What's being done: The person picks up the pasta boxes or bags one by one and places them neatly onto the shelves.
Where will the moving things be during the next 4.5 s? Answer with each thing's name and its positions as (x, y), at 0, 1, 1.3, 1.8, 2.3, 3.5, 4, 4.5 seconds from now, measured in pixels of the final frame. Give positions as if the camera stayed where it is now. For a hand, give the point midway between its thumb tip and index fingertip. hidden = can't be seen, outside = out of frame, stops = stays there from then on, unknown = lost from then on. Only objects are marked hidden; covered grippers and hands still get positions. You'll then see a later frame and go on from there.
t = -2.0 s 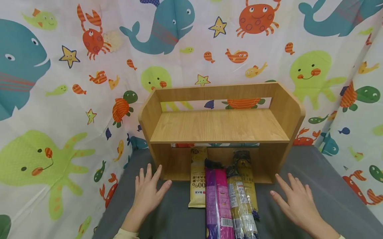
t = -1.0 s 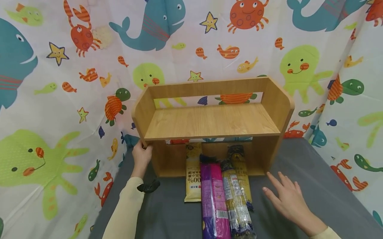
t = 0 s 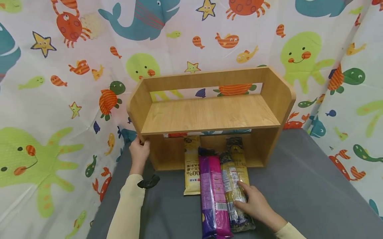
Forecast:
clear spaghetti bag with white labels: (236, 191) (237, 193) (243, 191) (241, 188) (210, 186) (179, 131) (177, 129) (176, 129)
right hand: (236, 192) (241, 192) (247, 190) (246, 186) (220, 185) (184, 132) (184, 129) (174, 147)

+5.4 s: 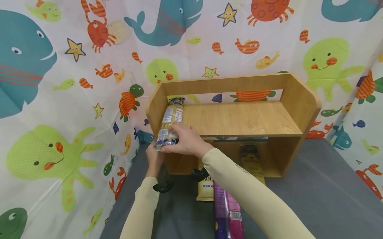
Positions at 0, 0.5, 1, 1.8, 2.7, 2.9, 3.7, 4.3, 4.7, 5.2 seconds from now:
yellow spaghetti bag with blue patterned ends: (254, 172) (254, 172) (254, 172) (254, 172) (255, 175) (255, 176) (261, 190) (263, 197) (265, 207) (259, 199)
right hand: (168, 139) (163, 137) (199, 154) (264, 171) (257, 177) (257, 177) (261, 189) unknown

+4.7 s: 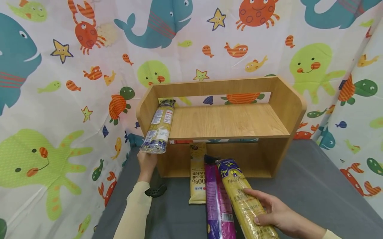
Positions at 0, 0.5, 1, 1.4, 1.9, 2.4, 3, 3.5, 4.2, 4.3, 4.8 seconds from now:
yellow spaghetti bag with blue patterned ends: (246, 203) (232, 194) (224, 152) (219, 137) (212, 126) (210, 126) (209, 126) (196, 126) (179, 125) stops
right hand: (248, 201) (233, 185) (225, 146) (221, 134) (213, 124) (221, 115) (209, 139) (194, 138) (179, 138) stops

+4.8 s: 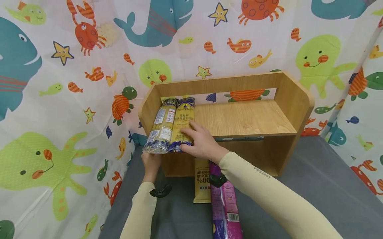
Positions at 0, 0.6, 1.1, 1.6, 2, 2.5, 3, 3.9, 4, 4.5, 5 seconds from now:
pink and purple pasta bag: (224, 202) (224, 202) (224, 202) (224, 202) (224, 201) (223, 202) (228, 206) (251, 217) (254, 218) (250, 211) (240, 186)
right hand: (182, 137) (225, 156) (258, 174) (239, 190) (227, 194) (224, 194) (230, 198) unknown

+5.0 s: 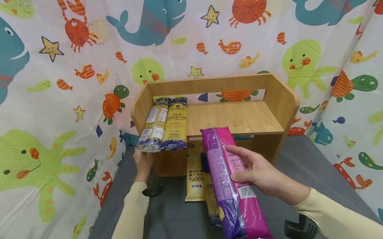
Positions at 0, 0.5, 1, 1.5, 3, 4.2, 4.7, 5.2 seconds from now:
pink and purple pasta bag: (231, 181) (224, 140) (217, 123) (213, 123) (200, 122) stops
right hand: (228, 159) (225, 125) (229, 113) (224, 114) (203, 138) (203, 136) (232, 143) (233, 172)

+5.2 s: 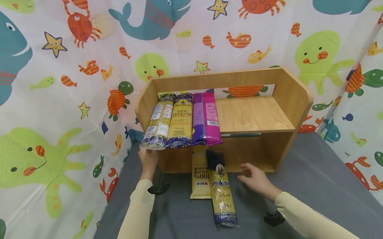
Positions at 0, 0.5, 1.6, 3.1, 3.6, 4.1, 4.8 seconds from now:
Ankara spaghetti bag with navy top: (221, 188) (221, 188) (217, 191) (255, 211) (272, 211) (292, 199) (268, 147)
right hand: (239, 170) (226, 181) (217, 183) (255, 206) (269, 203) (290, 186) (263, 131)

